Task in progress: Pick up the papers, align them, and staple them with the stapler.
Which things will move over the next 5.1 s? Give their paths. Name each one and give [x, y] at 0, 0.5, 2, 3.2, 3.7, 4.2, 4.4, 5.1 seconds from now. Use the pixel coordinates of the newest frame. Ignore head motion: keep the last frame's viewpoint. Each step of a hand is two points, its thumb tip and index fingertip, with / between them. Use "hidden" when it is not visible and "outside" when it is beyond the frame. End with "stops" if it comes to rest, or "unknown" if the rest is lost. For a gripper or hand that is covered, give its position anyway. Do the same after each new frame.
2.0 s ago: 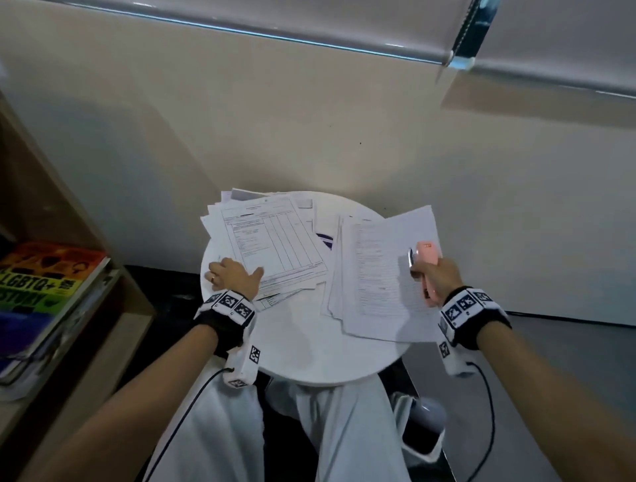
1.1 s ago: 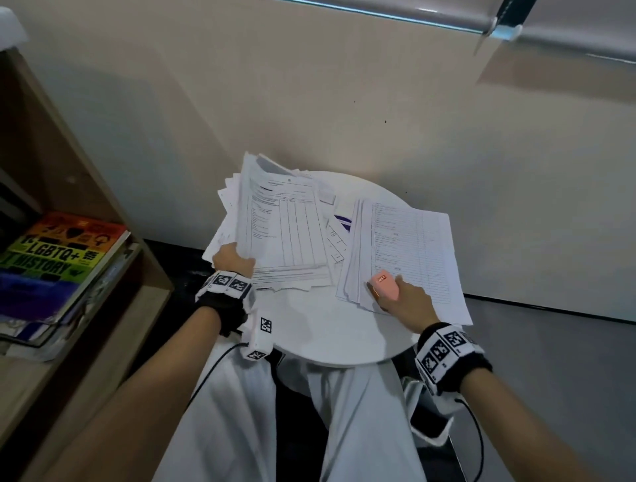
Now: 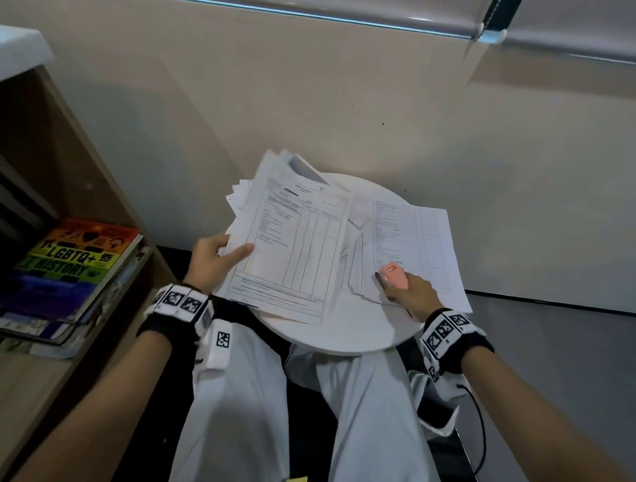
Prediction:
pink stapler: [396, 279] [422, 277] [336, 264] [368, 261] [374, 263] [371, 256] [377, 251] [436, 280]
set of printed forms with a grey sheet: [291, 244] [333, 320] [340, 328] [344, 325] [344, 329] [349, 328] [348, 329] [334, 318]
left hand: [252, 245]/[250, 244] [302, 355]/[304, 331] [309, 316]/[315, 266] [332, 290]/[315, 254] [340, 303]/[352, 267] [339, 302]/[355, 271] [339, 302]/[357, 270] [419, 285]/[412, 276]
right hand: [383, 287]/[391, 291] [407, 274]/[409, 278] [328, 261]/[342, 255] [362, 259]/[374, 258] [367, 262]/[382, 262] [368, 262]/[382, 248] [370, 249]/[385, 250] [430, 280]/[442, 266]

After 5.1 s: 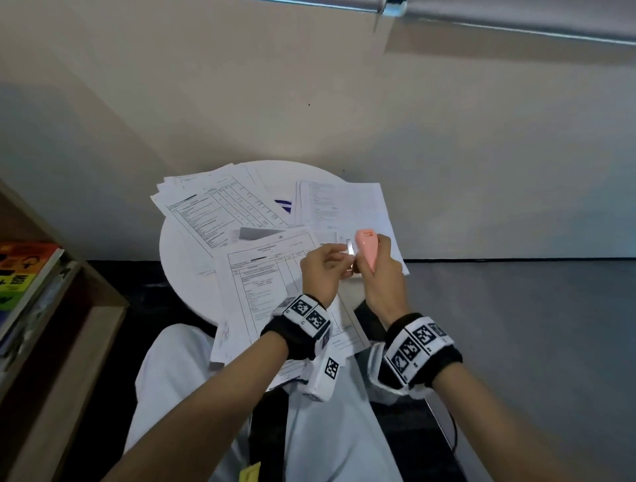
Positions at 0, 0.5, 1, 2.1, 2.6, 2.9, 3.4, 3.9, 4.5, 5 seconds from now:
pink stapler: [367, 250] [502, 366] [538, 463] [317, 260] [346, 261] [346, 270] [359, 272] [338, 223] [336, 214] [374, 145]
set of printed forms with a grey sheet: [278, 296] [278, 296] [278, 296] [288, 306] [299, 310] [296, 311] [301, 303] [279, 227] [266, 219] [270, 223]
left hand: [352, 258]/[345, 250] [426, 311]/[436, 320] [417, 355]/[414, 356] [261, 295]/[221, 277] [270, 296]/[256, 275] [268, 296]/[259, 270] [273, 276]/[263, 272] [234, 214]/[220, 209] [211, 198]/[201, 172] [210, 186]/[211, 186]
right hand: [360, 251]/[371, 236] [494, 360]/[500, 353] [530, 455]/[542, 441] [306, 283]/[315, 272] [329, 278]/[344, 273] [329, 286]/[342, 281] [340, 281]/[353, 283] [310, 242]/[320, 225] [304, 233]/[319, 211] [320, 138]/[365, 124]

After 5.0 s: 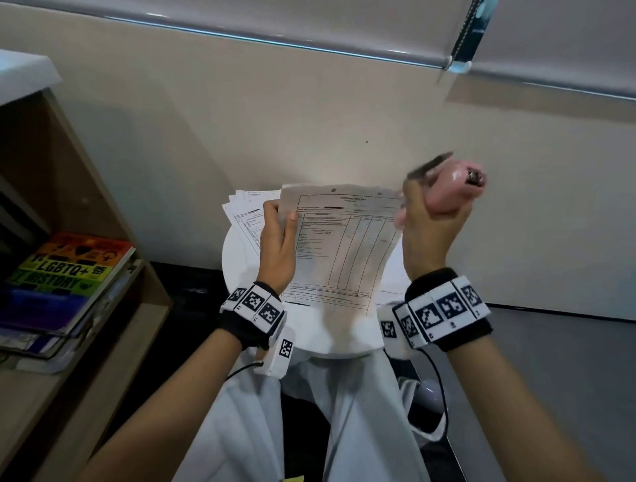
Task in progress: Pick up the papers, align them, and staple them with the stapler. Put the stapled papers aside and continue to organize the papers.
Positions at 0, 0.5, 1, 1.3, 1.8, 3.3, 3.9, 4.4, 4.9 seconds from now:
pink stapler: [449, 189] [331, 142] [339, 132] [402, 212] [421, 246] [383, 280] [347, 272] [327, 263] [300, 274]
set of printed forms with a grey sheet: [339, 247] [363, 228] [341, 224] [334, 235] [385, 256] [394, 255] stops
set of sheets with dense printed tables: [250, 218] [250, 218] [250, 218] [250, 218] [250, 218] [299, 310] [293, 302] [290, 318] [287, 322]
left hand: [293, 209]/[292, 210] [297, 207]/[296, 208] [294, 192]/[293, 197] [279, 182]/[277, 180] [285, 253]/[249, 250] [265, 322]/[253, 316] [271, 287]/[263, 269] [274, 298]/[251, 260] [270, 302]/[284, 274]
right hand: [403, 179]/[440, 170] [302, 123]/[310, 131] [304, 120]/[315, 118] [383, 208]/[423, 167] [410, 238]/[411, 242] [372, 283]/[375, 281] [334, 269]/[339, 266] [311, 257]/[321, 252] [294, 272]/[303, 255]

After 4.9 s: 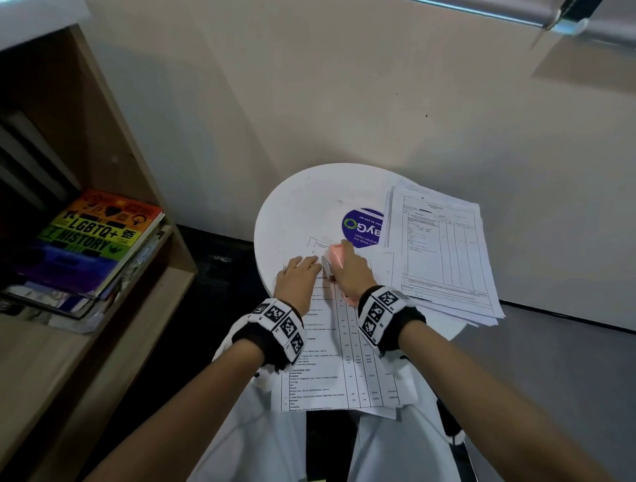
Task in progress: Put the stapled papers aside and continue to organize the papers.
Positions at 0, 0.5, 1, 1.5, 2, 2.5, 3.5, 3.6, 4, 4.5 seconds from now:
pink stapler: [338, 262] [329, 250] [332, 246] [372, 266] [364, 258] [354, 238] [355, 235] [354, 233] [361, 225] [366, 241]
set of sheets with dense printed tables: [338, 333] [339, 332] [339, 331] [344, 321] [343, 324] [345, 326] [345, 327] [344, 328] [344, 328] [331, 322]
left hand: [303, 290]/[320, 260] [306, 292]/[320, 265] [310, 292]/[321, 264] [321, 287]/[302, 251] [325, 298]/[331, 251] [324, 299]/[338, 253] [324, 298]/[338, 252] [323, 299]/[337, 252] [323, 298]/[337, 253] [352, 241]/[347, 234]
right hand: [332, 260]/[343, 241] [327, 258]/[333, 232] [330, 248]/[337, 233] [368, 271]/[373, 251] [361, 262]/[366, 242] [350, 243]/[356, 225] [353, 237]/[360, 222] [351, 234]/[361, 223] [356, 228]/[368, 213] [358, 242]/[367, 221]

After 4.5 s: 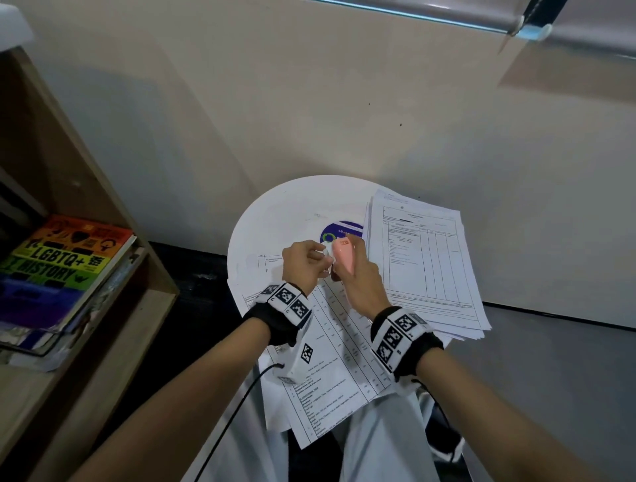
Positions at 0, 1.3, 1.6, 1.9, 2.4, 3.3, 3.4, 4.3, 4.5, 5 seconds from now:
pink stapler: [343, 257] [351, 280] [350, 279] [350, 280] [350, 279] [407, 279] [486, 301] outside outside [379, 310]
left hand: [328, 257]/[323, 250] [296, 227]/[292, 226] [290, 220]/[284, 218] [292, 223]/[284, 214] [283, 213]/[264, 199] [345, 227]/[341, 229] [418, 273]/[411, 272] [498, 396]/[497, 404] [503, 348]/[495, 342] [278, 328]/[243, 310]
right hand: [334, 260]/[343, 236] [345, 280]/[351, 257] [345, 280]/[351, 257] [344, 280]/[350, 258] [344, 281]/[349, 258] [402, 272]/[419, 249] [481, 295]/[510, 275] outside [593, 446]/[614, 460] [365, 334]/[383, 313]

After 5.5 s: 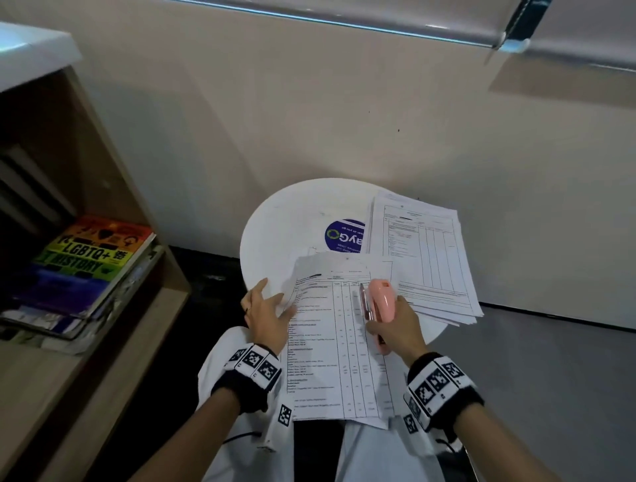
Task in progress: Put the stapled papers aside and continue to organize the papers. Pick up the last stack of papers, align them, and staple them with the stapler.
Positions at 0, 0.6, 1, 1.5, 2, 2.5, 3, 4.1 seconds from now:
pink stapler: [383, 306] [395, 277] [433, 230] [407, 225] [400, 224] [390, 213] [384, 211] [310, 100]
set of sheets with dense printed tables: [335, 340] [329, 288] [342, 244] [336, 236] [333, 226] [321, 225] [323, 213] [327, 195]
left hand: [297, 305]/[278, 291] [305, 252]/[300, 242] [303, 229]/[298, 219] [307, 196]/[265, 162] [312, 221]/[301, 201] [294, 195]/[280, 179] [286, 184]/[285, 177] [279, 158]/[280, 155]
right hand: [365, 325]/[380, 306] [368, 295]/[384, 262] [395, 254]/[406, 226] [377, 254]/[392, 210] [368, 252]/[380, 239] [358, 238]/[369, 212] [354, 236]/[366, 206] [278, 71]/[290, 83]

